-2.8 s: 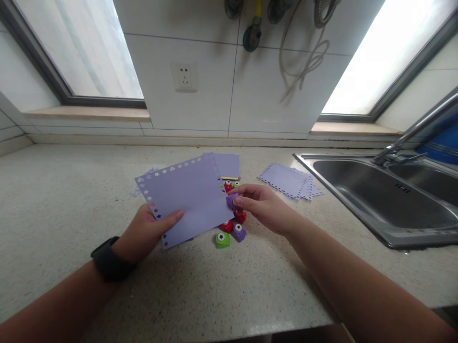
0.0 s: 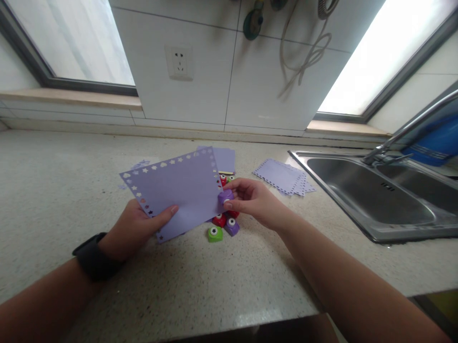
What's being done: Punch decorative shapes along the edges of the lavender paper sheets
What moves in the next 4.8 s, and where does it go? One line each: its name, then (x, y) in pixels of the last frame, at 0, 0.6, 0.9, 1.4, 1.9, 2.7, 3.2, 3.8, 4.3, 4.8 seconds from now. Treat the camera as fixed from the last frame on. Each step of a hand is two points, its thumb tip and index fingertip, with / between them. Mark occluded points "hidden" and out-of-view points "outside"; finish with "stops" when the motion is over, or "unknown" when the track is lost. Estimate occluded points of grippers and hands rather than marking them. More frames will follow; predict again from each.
right hand: (222, 206)/(223, 193) (221, 206)/(222, 194) (221, 207)/(221, 195) (223, 195)/(221, 195) stops

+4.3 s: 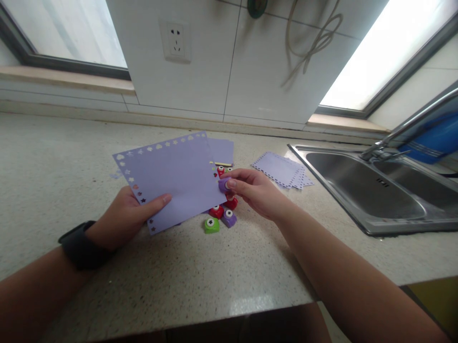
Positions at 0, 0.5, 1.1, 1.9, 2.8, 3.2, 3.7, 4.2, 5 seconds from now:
purple craft punch: (225, 185) (224, 187) (222, 190) (222, 195) (224, 199) (224, 200) (226, 201) (226, 201) (231, 196)
left hand: (173, 193)/(174, 183) (174, 194)/(175, 183) (175, 195)/(176, 182) (174, 197)/(174, 188) (176, 198)/(175, 193) (176, 198)/(177, 191) stops
right hand: (225, 182)/(221, 184) (223, 184)/(219, 184) (221, 187)/(218, 186) (221, 201)/(218, 191) (222, 209)/(219, 200) (220, 212)/(223, 204) (219, 211)/(224, 203) (219, 212)/(226, 203) (223, 203)/(227, 197)

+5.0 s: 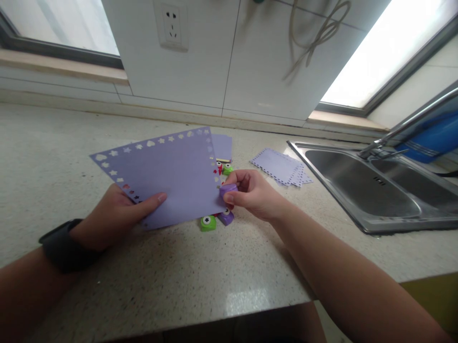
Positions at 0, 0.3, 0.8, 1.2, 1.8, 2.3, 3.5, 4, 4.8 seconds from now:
purple craft punch: (228, 193) (228, 193) (227, 192) (226, 193) (225, 193) (224, 193) (221, 196) (221, 196) (236, 177)
left hand: (167, 192)/(171, 185) (169, 192)/(170, 184) (167, 194)/(169, 181) (165, 194)/(168, 183) (167, 193)/(169, 183) (167, 193)/(169, 185) (168, 195)/(169, 185) (167, 194)/(166, 183) (165, 182)/(169, 175)
right hand: (220, 201)/(225, 194) (221, 201)/(225, 194) (219, 200)/(224, 194) (219, 202)/(223, 195) (221, 199)/(224, 196) (219, 200)/(223, 196) (214, 204)/(222, 200) (212, 203)/(220, 199) (232, 168)/(232, 176)

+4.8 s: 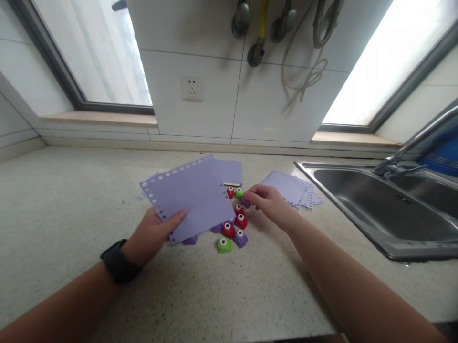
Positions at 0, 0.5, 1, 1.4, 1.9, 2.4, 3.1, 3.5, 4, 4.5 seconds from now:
lavender paper sheet with punched edges: (189, 197) (186, 192) (185, 191) (183, 190) (169, 181) (167, 180) (165, 178) (161, 175) (163, 176) (169, 178)
purple craft punch: hidden hidden hidden (194, 220) (194, 220) (194, 220) (194, 220) (194, 220) (198, 217) (231, 183)
left hand: (189, 209)/(190, 202) (185, 204)/(186, 193) (185, 203)/(186, 193) (185, 203)/(186, 199) (174, 194)/(177, 190) (173, 195)/(176, 189) (170, 192)/(172, 186) (166, 191)/(170, 185) (168, 191)/(169, 187) (180, 199)/(178, 188)
right hand: (242, 194)/(243, 200) (241, 208)/(248, 216) (236, 210)/(239, 214) (244, 198)/(245, 205) (232, 213)/(222, 207) (254, 189)/(247, 181) (212, 210)/(206, 197) (201, 221)/(187, 211) (203, 222)/(197, 208) (227, 191)/(229, 183)

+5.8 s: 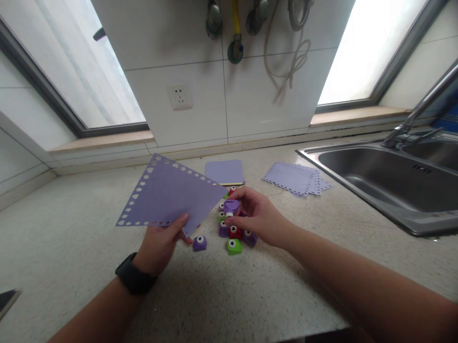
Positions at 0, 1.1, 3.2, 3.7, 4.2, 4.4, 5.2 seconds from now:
lavender paper sheet with punched edges: (170, 196) (187, 211) (172, 249) (175, 251) (177, 201) (179, 202) (184, 217)
purple craft punch: (232, 209) (239, 202) (239, 205) (237, 207) (236, 204) (235, 206) (235, 209)
left hand: (191, 218)/(187, 228) (189, 214)/(189, 215) (185, 233)/(188, 215) (184, 231)/(188, 215) (189, 218)/(188, 209) (189, 217)/(186, 211) (189, 218)/(187, 214)
right hand: (224, 224)/(229, 204) (237, 211)/(237, 196) (236, 219)/(238, 197) (237, 217)/(236, 200) (235, 216)/(233, 196) (234, 218)/(231, 197) (234, 226)/(228, 207)

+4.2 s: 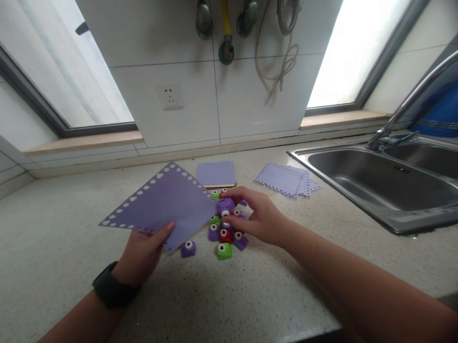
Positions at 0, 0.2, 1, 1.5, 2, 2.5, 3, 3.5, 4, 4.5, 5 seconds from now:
lavender paper sheet with punched edges: (165, 205) (166, 205) (171, 221) (171, 206) (176, 206) stops
right hand: (224, 220)/(222, 198) (223, 221)/(220, 199) (223, 230)/(217, 210) (220, 227)/(219, 214) (223, 210)/(220, 216) (223, 211)/(222, 217) (222, 212)/(222, 218) (221, 214)/(221, 219) (221, 214)/(222, 219) (222, 211)/(221, 214) (222, 213)/(222, 215)

